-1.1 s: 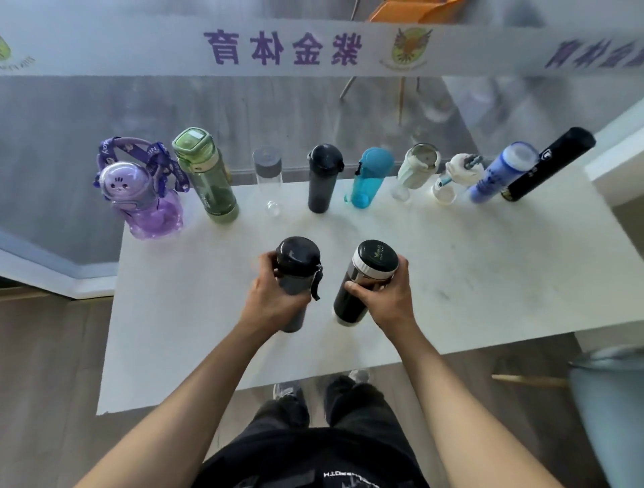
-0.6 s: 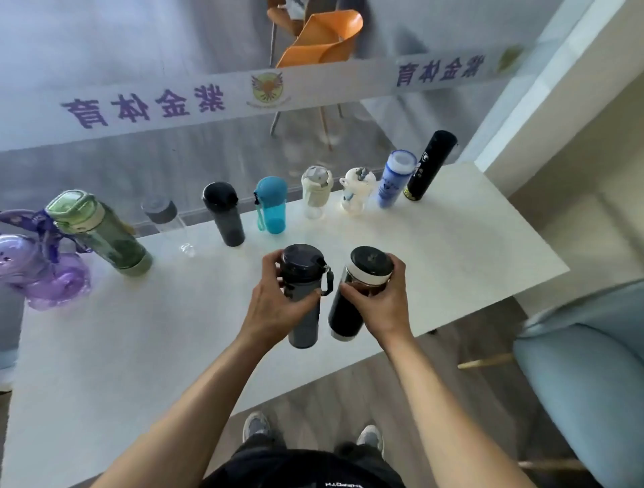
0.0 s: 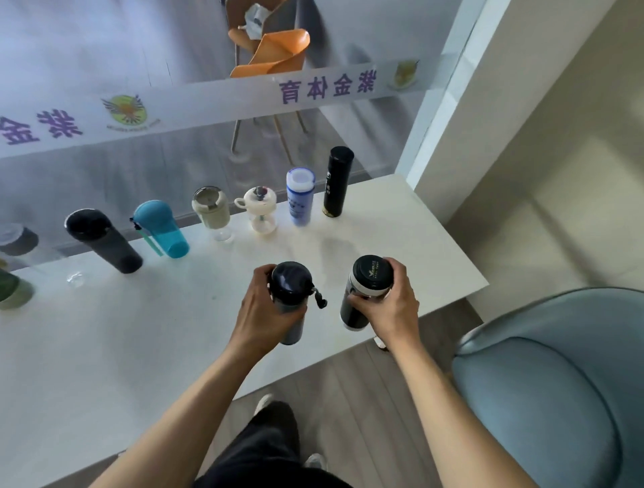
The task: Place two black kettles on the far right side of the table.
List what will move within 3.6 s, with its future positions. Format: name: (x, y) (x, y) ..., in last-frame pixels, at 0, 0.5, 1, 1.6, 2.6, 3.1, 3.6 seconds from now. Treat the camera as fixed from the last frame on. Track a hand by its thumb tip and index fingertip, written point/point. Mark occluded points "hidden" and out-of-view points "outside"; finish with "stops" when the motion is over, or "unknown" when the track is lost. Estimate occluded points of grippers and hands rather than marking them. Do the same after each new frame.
dark gray bottle with black lid and strap: (291, 301) (348, 227) (356, 215) (366, 208) (415, 192) (408, 171) (406, 168)
black thermos with silver band: (365, 291) (412, 214) (400, 182) (385, 162) (390, 157) (383, 167) (382, 166)
left hand: (307, 304)/(280, 271) (361, 233)/(343, 204) (366, 224)/(348, 198) (378, 216)/(356, 194) (409, 190)/(401, 159) (382, 178)/(381, 152) (382, 178)/(382, 151)
right hand: (349, 299)/(381, 264) (399, 232)/(416, 204) (388, 204)/(396, 178) (372, 182)/(377, 156) (412, 204)/(416, 191) (406, 183)/(411, 170) (403, 179)/(408, 167)

